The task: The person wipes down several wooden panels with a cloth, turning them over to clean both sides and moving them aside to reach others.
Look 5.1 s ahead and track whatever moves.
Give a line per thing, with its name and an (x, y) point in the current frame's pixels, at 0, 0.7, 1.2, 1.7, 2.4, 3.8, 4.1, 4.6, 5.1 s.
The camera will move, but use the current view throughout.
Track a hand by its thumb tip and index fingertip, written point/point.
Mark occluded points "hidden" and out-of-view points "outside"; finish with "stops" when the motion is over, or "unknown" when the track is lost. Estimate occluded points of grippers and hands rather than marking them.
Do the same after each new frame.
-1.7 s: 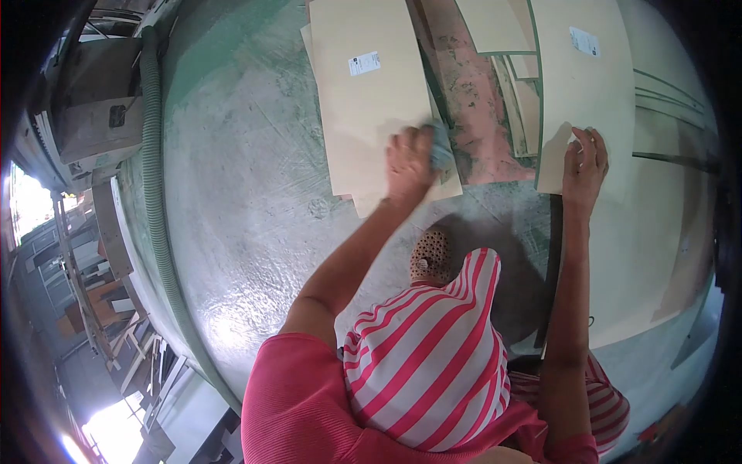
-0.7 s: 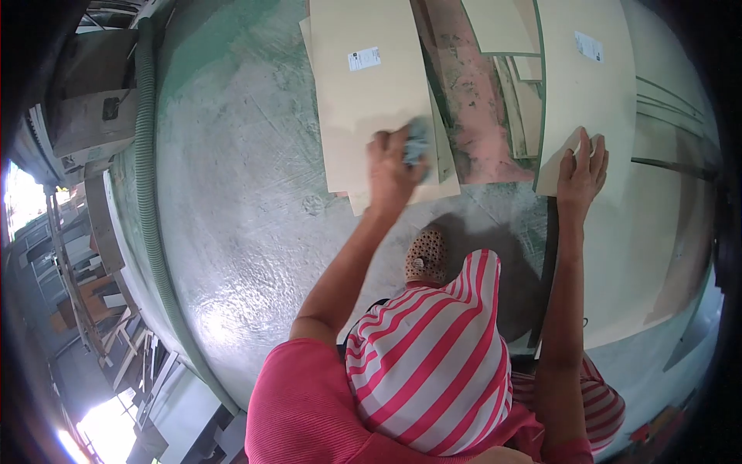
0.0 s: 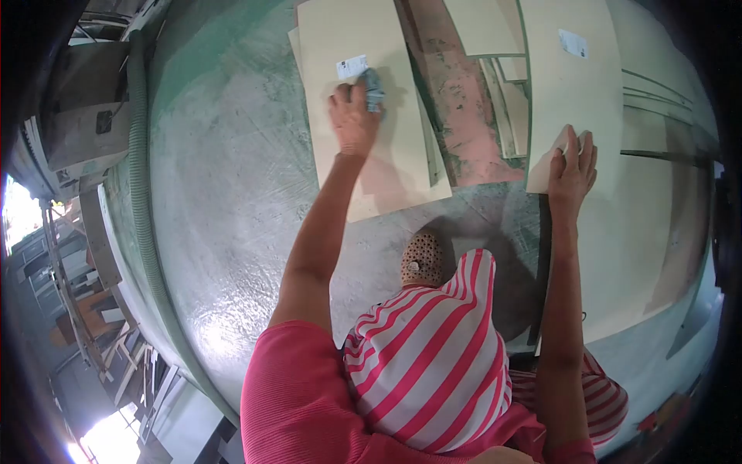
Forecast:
blue-grey cloth: (370, 90) (403, 126) (450, 170) (530, 153) (360, 223) (365, 174) (359, 134) (352, 10) (339, 207)
small wooden panel with white label: (574, 72) (574, 72) (575, 71) (573, 70) (370, 102) (368, 110) (364, 85) stops
left hand: (374, 108)/(362, 82) (405, 144)/(394, 113) (457, 183)/(446, 150) (538, 117)/(545, 126) (350, 201)/(364, 201) (369, 185)/(352, 156) (366, 146)/(346, 119) (367, 11)/outside (339, 214)/(336, 191)
right hand: (560, 152)/(571, 128) (561, 156)/(571, 134) (572, 157)/(583, 138) (624, 142)/(614, 152) (470, 157)/(483, 162) (413, 246)/(404, 204) (408, 215)/(399, 173) (413, 226)/(405, 203) (463, 186)/(459, 174)

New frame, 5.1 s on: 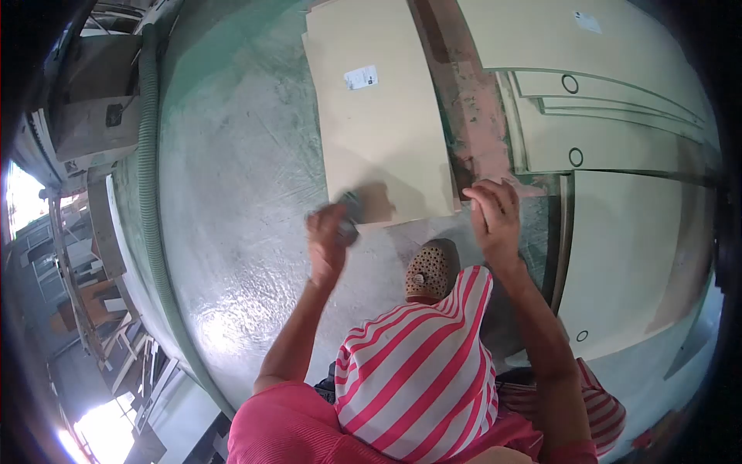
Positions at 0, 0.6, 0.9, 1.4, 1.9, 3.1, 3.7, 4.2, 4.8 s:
blue-grey cloth: (347, 217) (295, 110) (315, 111) (357, 113) (374, 185) (557, 178) (548, 213) (527, 278) (559, 318)
left hand: (346, 224)/(345, 201) (309, 116)/(298, 96) (317, 116)/(318, 95) (350, 128)/(351, 102) (362, 187)/(366, 163) (549, 163)/(552, 160) (550, 154)/(548, 150) (551, 168)/(550, 162) (604, 232)/(612, 204)
right hand: (473, 203)/(470, 192) (462, 219)/(459, 209) (463, 213)/(460, 204) (454, 217)/(451, 206) (456, 211)/(449, 193) (539, 205)/(568, 173) (558, 235)/(557, 211) (550, 303)/(543, 295) (561, 320)/(552, 319)

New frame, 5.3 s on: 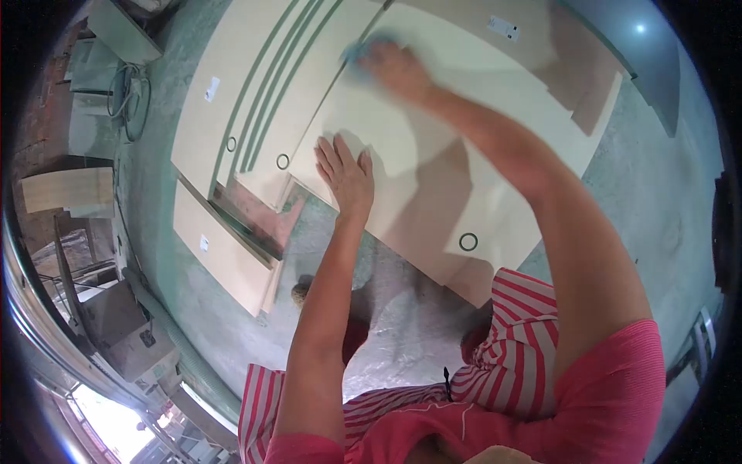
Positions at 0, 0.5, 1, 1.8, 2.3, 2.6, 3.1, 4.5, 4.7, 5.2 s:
blue-grey cloth: (368, 57) (428, 185) (434, 243) (475, 140) (403, 160) (567, 31) (370, 24) (536, 194) (456, 290) (529, 100)
right hand: (386, 69)/(366, 57) (458, 188)/(433, 185) (467, 252)/(445, 249) (500, 158)/(483, 145) (435, 177)/(409, 167) (554, 19)/(555, 4) (379, 42)/(364, 32) (531, 226)/(525, 212) (474, 306)/(457, 297) (536, 119)/(535, 87)

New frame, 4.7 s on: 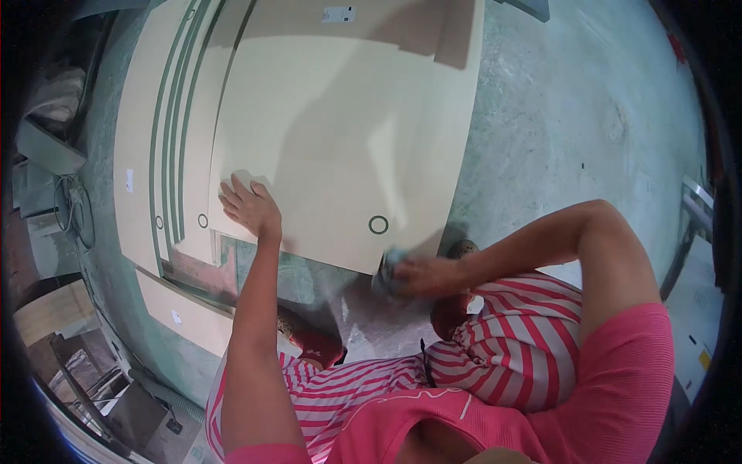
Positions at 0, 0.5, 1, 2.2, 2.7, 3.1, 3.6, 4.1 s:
blue-grey cloth: (392, 275) (382, 66) (355, 138) (289, 150) outside (239, 68) outside (296, 8)
right hand: (417, 282)/(396, 281) (397, 81)/(381, 53) (395, 136)/(372, 125) (316, 162)/(300, 156) outside (250, 81)/(234, 77) (339, 12)/outside (309, 44)/(286, 30)

